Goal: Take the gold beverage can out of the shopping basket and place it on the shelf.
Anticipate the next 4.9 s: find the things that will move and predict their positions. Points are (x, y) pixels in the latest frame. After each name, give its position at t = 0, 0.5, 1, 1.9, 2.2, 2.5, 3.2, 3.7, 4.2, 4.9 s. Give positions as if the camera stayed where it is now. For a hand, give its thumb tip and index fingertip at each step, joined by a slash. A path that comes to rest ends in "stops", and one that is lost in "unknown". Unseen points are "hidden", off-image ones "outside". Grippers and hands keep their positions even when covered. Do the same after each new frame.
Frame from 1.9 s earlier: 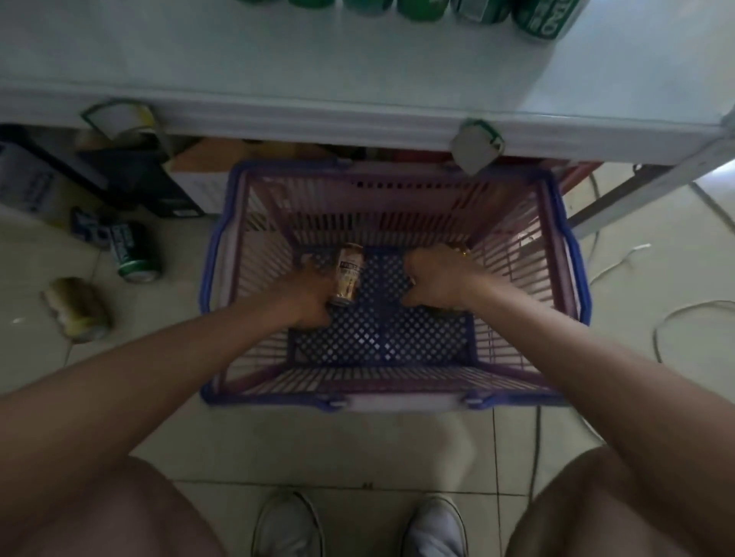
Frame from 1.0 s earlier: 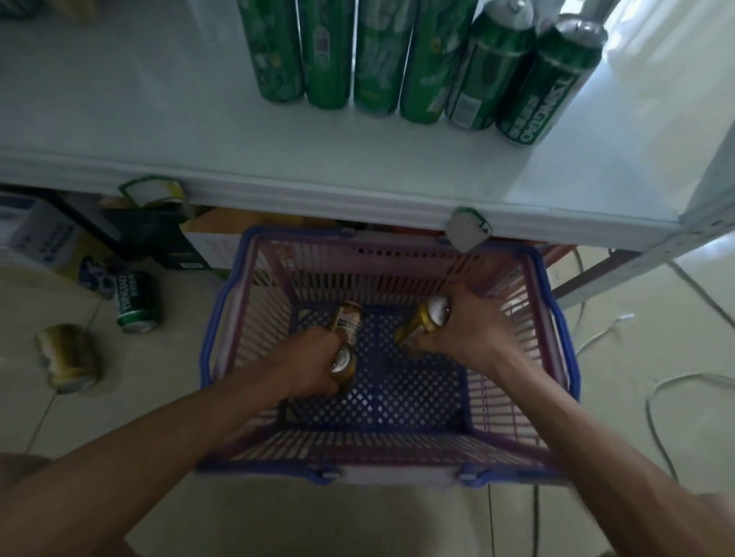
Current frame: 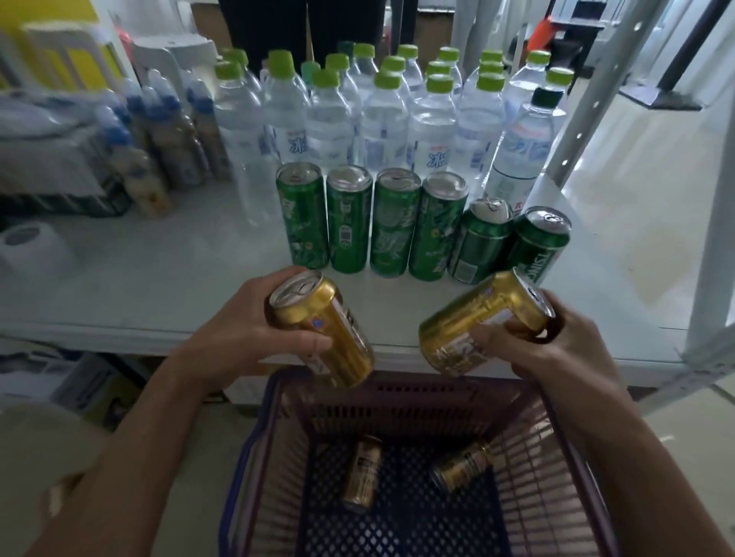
gold beverage can: (323, 328) (290, 276) (295, 261) (289, 258) stops
gold beverage can: (485, 323) (417, 288) (360, 264) (345, 254) stops
gold beverage can: (363, 473) (363, 473) (363, 473) (363, 473) (363, 473) (363, 473) (365, 476) (358, 457) (381, 361) (410, 281)
gold beverage can: (463, 466) (463, 466) (463, 466) (463, 466) (463, 466) (463, 465) (463, 463) (438, 448) (516, 313) (475, 289)
left hand: (327, 345)/(332, 298) (316, 284)/(290, 242) (329, 293)/(296, 267) (338, 371)/(324, 385) (368, 446)/(361, 451) (361, 481)/(356, 488) (386, 477)/(371, 449) (372, 489)/(364, 422) (378, 413)/(390, 320) (440, 312)/(395, 273)
right hand: (480, 342)/(489, 305) (391, 303)/(424, 259) (337, 298)/(361, 266) (414, 390)/(415, 389) (439, 459)/(439, 465) (439, 493)/(441, 494) (434, 461)/(448, 467) (415, 495)/(423, 447) (467, 369)/(483, 325) (442, 324)/(477, 289)

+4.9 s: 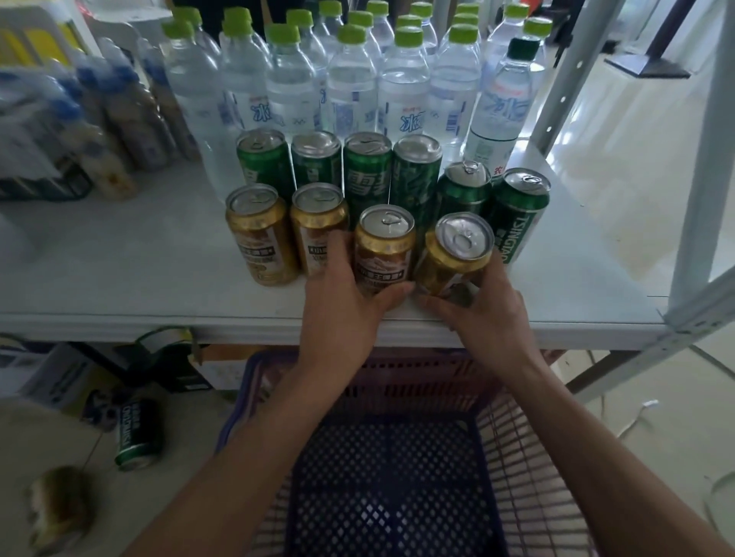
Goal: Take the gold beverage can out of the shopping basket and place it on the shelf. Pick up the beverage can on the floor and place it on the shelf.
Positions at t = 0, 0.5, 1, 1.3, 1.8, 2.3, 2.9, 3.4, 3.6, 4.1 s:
gold beverage can: (384, 250) (383, 250) (376, 239) (377, 237) (375, 234) (372, 233) (373, 234) (375, 242) stops
gold beverage can: (452, 257) (443, 248) (435, 239) (434, 236) (433, 236) (429, 235) (430, 243) stops
green-edged price tag clip: (461, 299) (461, 299) (461, 299) (461, 299) (461, 299) (461, 299) (458, 312) (454, 323) (457, 331) (464, 348)
left hand: (415, 281)/(367, 243) (395, 292)/(360, 285) (389, 280)/(363, 299) (385, 278)/(364, 293) (382, 275)/(366, 286) (380, 277)/(362, 290) (374, 286)/(359, 293) (379, 309)/(357, 277) (325, 350)/(298, 321) outside
right hand: (420, 295)/(456, 258) (421, 295)/(445, 257) (414, 283)/(443, 245) (410, 279)/(440, 252) (413, 279)/(441, 258) (429, 279)/(450, 258) (447, 271)/(451, 274) (421, 304)/(424, 306) (376, 345)/(377, 348) (48, 333)/(43, 296)

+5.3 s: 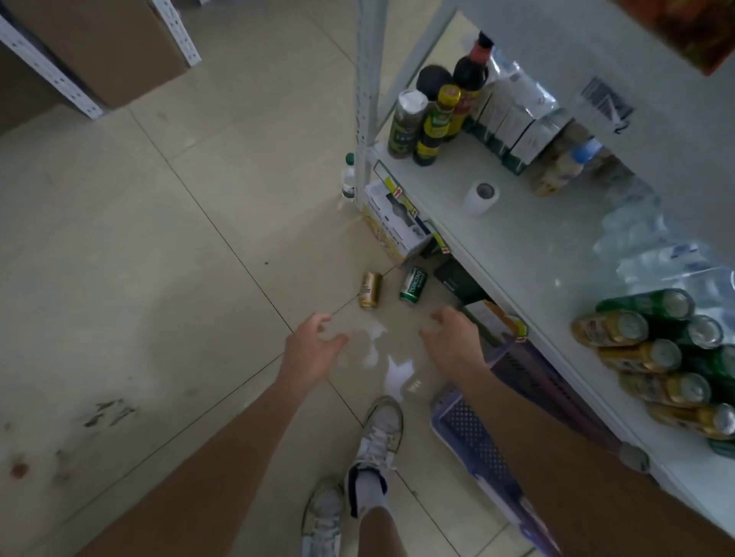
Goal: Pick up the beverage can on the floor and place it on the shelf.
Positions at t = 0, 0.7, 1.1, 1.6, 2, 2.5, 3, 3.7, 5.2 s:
gold beverage can: (370, 289) (370, 289) (371, 286) (368, 301) (385, 325) (448, 384) (551, 477) (656, 480) (732, 461)
green Tsingtao beer can: (413, 285) (413, 285) (415, 281) (415, 293) (439, 325) (529, 421) (629, 528) (707, 534) outside
left hand: (348, 332)/(332, 318) (361, 332)/(349, 326) (384, 294)/(360, 291) (377, 306)/(357, 302) (393, 335)/(375, 319) (452, 407)/(447, 378) (559, 507)/(555, 456) (662, 521)/(673, 475) (711, 444)/outside
right hand: (423, 328)/(431, 315) (393, 314)/(414, 311) (398, 284)/(427, 285) (403, 297)/(424, 296) (423, 331)/(449, 324) (509, 421)/(540, 428) (595, 522)/(641, 536) (677, 528)/(714, 534) (733, 490)/outside

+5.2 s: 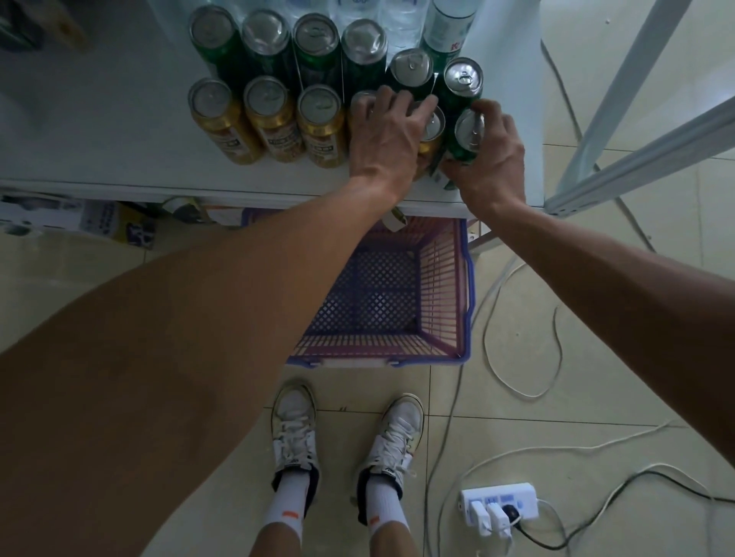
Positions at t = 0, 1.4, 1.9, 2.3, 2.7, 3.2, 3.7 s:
gold beverage can: (427, 138) (418, 135) (418, 135) (412, 123) stops
left hand: (397, 141)/(424, 83) (362, 169)/(385, 91) (333, 173)/(339, 90) (224, 143)/(187, 100) (283, 137)/(271, 70) (265, 138)/(273, 89) (308, 189)/(306, 145)
right hand: (450, 163)/(476, 108) (440, 157)/(467, 98) (454, 169)/(496, 104) (387, 160)/(395, 109) (321, 148)/(315, 82) (318, 138)/(311, 92) (377, 158)/(389, 99)

